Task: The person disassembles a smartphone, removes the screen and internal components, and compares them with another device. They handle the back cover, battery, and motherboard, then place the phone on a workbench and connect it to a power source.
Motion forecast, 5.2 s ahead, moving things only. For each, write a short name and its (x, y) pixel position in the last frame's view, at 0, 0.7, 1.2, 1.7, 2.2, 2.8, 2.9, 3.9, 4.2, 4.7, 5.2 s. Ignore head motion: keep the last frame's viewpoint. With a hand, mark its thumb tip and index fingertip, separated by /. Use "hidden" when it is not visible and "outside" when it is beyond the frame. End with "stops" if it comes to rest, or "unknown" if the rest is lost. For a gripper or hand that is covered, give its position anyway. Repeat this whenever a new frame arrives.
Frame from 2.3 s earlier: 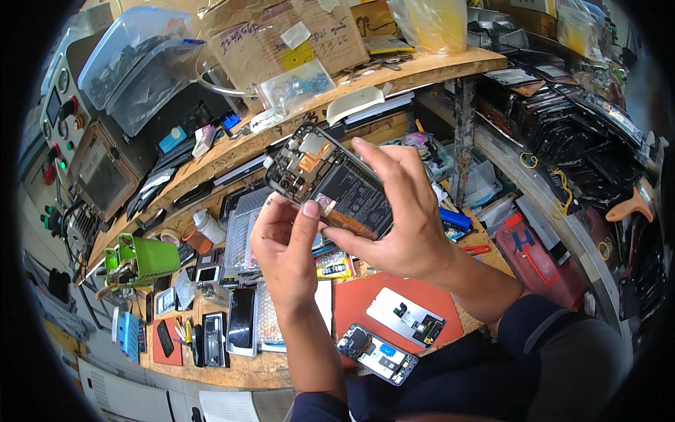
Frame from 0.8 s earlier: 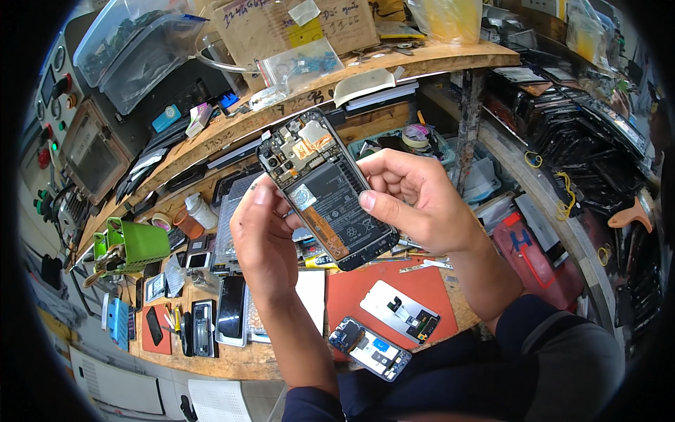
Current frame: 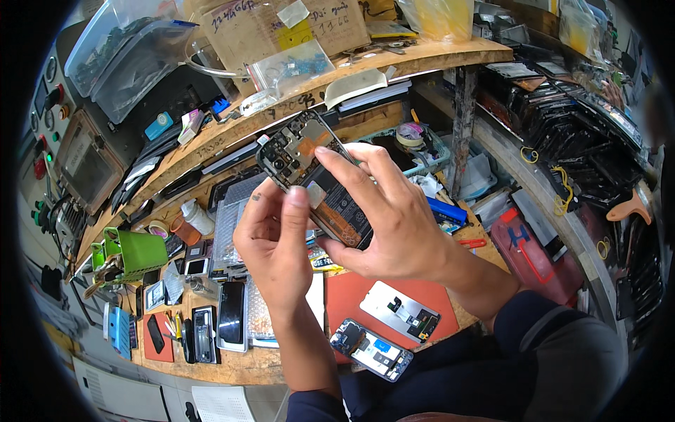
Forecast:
black Xiaomi smartphone with open back: (316, 179) (391, 125) (398, 124) (403, 122) (490, 160) (419, 218) (401, 224) (151, 416) hidden hidden hidden
white folding chair: (221, 405) (221, 405) (221, 405) (221, 405) (221, 405) (221, 405) (221, 405) (221, 405) (221, 405) (221, 405) outside
left hand: (291, 188)/(289, 175) (255, 208)/(268, 184) (257, 206)/(270, 191) (266, 206)/(280, 189) (268, 359)/(275, 354) (396, 371)/(387, 358) (400, 363)/(393, 349) outside unknown
right hand: (332, 240)/(325, 149) (449, 121)/(368, 97) (452, 103)/(366, 96) (463, 102)/(376, 88) (568, 118)/(510, 66) (487, 123)/(373, 126) (466, 143)/(345, 161) (145, 376)/(156, 395) outside unknown

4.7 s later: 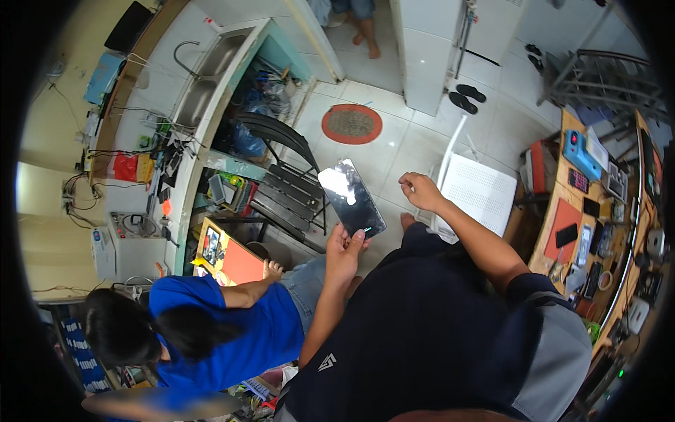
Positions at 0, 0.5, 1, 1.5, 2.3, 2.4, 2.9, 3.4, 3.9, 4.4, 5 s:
black Xiaomi smartphone with open back: (352, 199) (299, 149) (233, 156) (257, 139) (230, 195) (234, 201) (218, 188) (207, 191) (212, 187) (206, 189) (204, 187)
white folding chair: (470, 192) (475, 184) (437, 190) stops
left hand: (360, 229)/(358, 221) (304, 167)/(305, 165) (248, 160)/(248, 161) (271, 137)/(270, 138) (241, 182)/(241, 188) (243, 186)/(244, 192) (221, 173)/(225, 179) (211, 178)/(214, 182) (215, 174)/(219, 177) (209, 177)/(213, 181) (207, 175)/(211, 179)
right hand: (404, 186)/(402, 182) (447, 184)/(448, 178) (436, 142)/(448, 147) (330, 115)/(331, 115) (249, 148)/(257, 141) (233, 143)/(240, 139) (199, 176)/(196, 177) (198, 159)/(198, 159) (193, 163)/(192, 162) (196, 171)/(196, 170) (189, 165)/(190, 166)

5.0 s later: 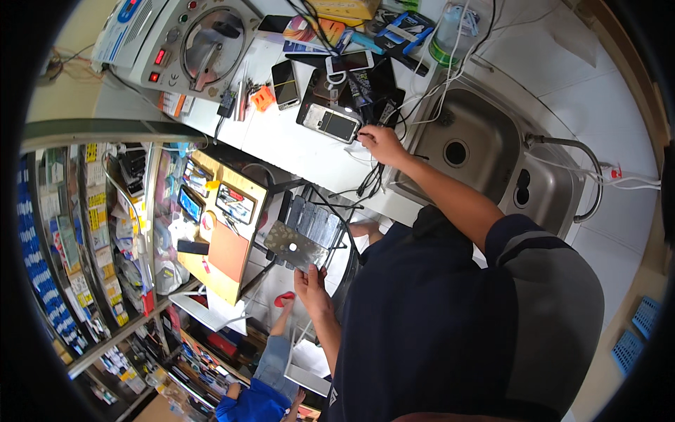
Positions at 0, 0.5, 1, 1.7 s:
black Xiaomi smartphone with open back: (294, 248) (303, 259) (304, 285) (315, 313)
bunch of black charging cables: (371, 142) (377, 149) (377, 135) (361, 53)
left hand: (309, 264)/(307, 259) (322, 274)/(319, 268) (323, 295)/(320, 289) (335, 313)/(334, 312)
right hand: (358, 137)/(359, 134) (381, 155)/(381, 153) (389, 134)/(385, 129) (356, 15)/(368, 12)

